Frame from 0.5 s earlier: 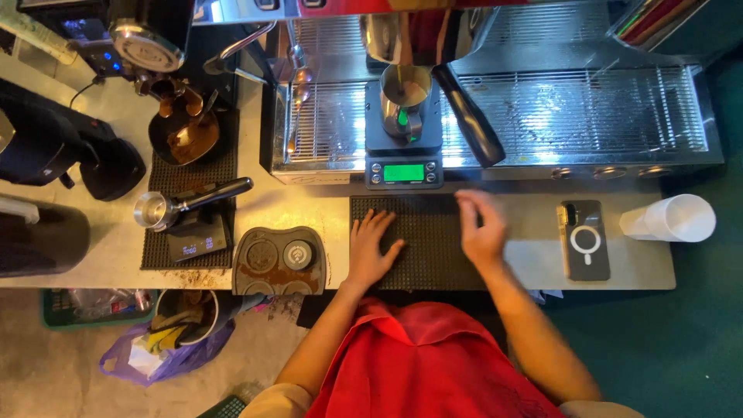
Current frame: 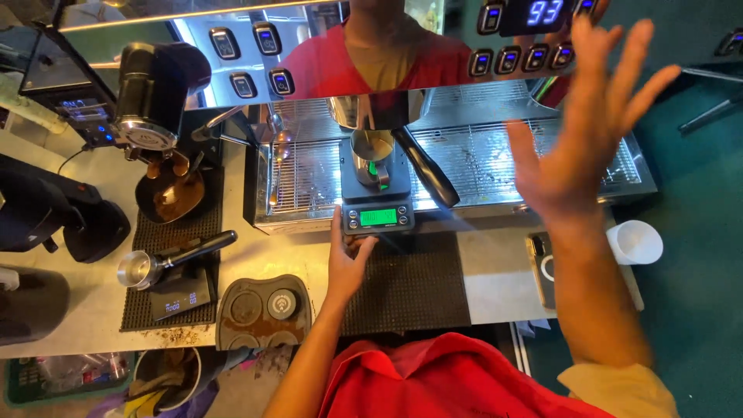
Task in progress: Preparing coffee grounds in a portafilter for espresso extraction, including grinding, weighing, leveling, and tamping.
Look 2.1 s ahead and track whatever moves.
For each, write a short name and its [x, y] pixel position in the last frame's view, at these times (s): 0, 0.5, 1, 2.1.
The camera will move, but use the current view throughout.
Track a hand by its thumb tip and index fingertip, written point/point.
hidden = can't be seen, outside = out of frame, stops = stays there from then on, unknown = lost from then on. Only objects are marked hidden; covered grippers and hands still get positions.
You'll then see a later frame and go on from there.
black digital scale with green display: [376, 193] [375, 191] [426, 185] [417, 177]
small steel espresso pitcher: [373, 157] [373, 153] [435, 137] [423, 139]
portafilter with thick black handle: [421, 161] [421, 161] [421, 161] [315, 138]
left hand: [371, 239]/[336, 207] [366, 228]/[335, 200] [420, 222]/[388, 191] [338, 304]/[343, 295]
right hand: [513, 121]/[590, 56] [412, 212]/[415, 192] [467, 205]/[466, 189] [310, 129]/[321, 121]

